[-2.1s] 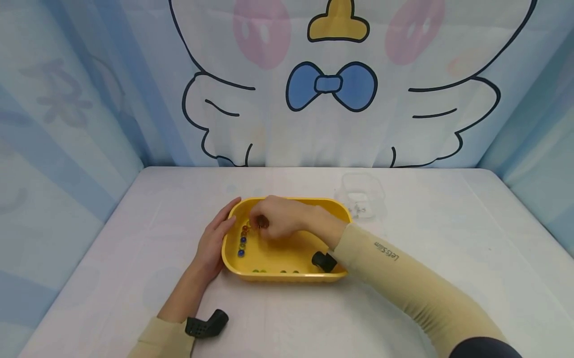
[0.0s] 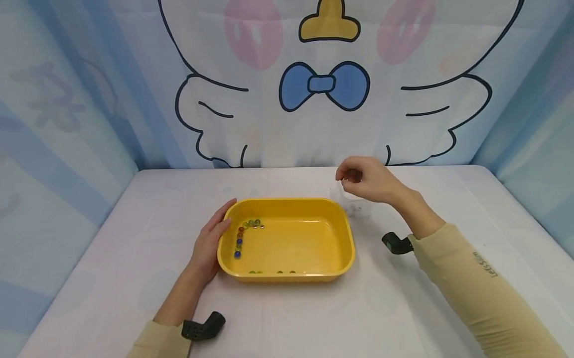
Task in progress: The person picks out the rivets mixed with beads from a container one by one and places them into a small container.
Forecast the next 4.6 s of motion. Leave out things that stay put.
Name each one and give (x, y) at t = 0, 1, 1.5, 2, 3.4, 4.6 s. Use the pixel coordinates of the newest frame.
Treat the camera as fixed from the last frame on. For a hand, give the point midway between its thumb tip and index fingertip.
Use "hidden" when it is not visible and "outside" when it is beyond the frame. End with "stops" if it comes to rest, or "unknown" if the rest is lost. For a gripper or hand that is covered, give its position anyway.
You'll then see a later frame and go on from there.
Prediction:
small silver rivet: (340, 181) (352, 183) hidden hidden hidden hidden
right hand: (343, 183) (355, 184) (352, 183) (341, 179) (291, 181) (268, 206)

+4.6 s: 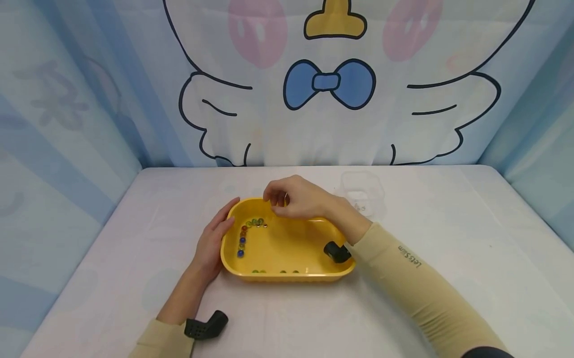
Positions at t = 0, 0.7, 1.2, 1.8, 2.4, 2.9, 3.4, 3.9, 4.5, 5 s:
small silver rivet: (265, 226) (265, 226) (265, 226) (265, 226) (266, 235) (267, 238) (266, 234) (267, 223) (278, 202) (299, 185)
right hand: (272, 206) (269, 216) (268, 224) (268, 228) (267, 235) (268, 238) (268, 234) (270, 225) (280, 204) (302, 188)

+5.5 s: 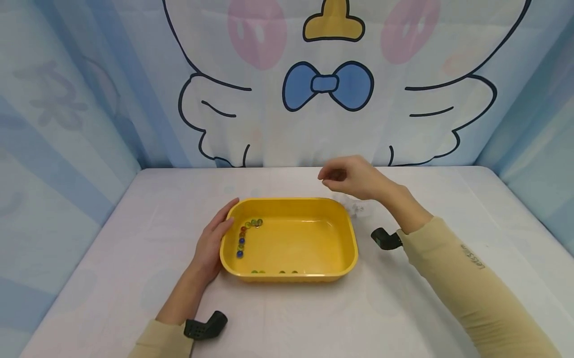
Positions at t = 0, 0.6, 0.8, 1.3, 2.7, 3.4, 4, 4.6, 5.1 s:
small silver rivet: (321, 181) (346, 181) (350, 182) hidden hidden hidden hidden hidden hidden
right hand: (324, 183) (348, 183) (351, 183) (351, 183) (306, 177) (282, 192) (269, 205) (263, 216) (259, 223)

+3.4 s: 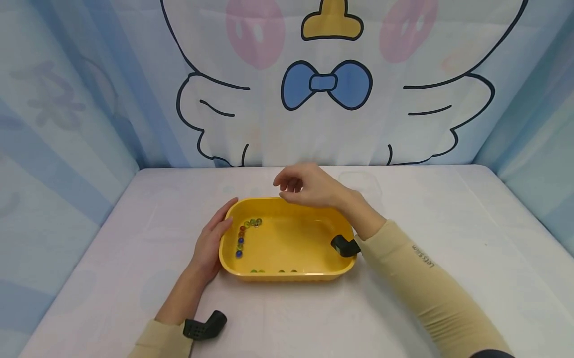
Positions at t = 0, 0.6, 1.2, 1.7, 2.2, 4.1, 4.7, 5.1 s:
small silver rivet: (257, 226) (257, 226) (257, 226) (257, 226) (257, 226) (264, 240) (262, 233) (261, 227)
right hand: (281, 191) (268, 204) (262, 215) (258, 223) (259, 226) (267, 239) (265, 233) (265, 227)

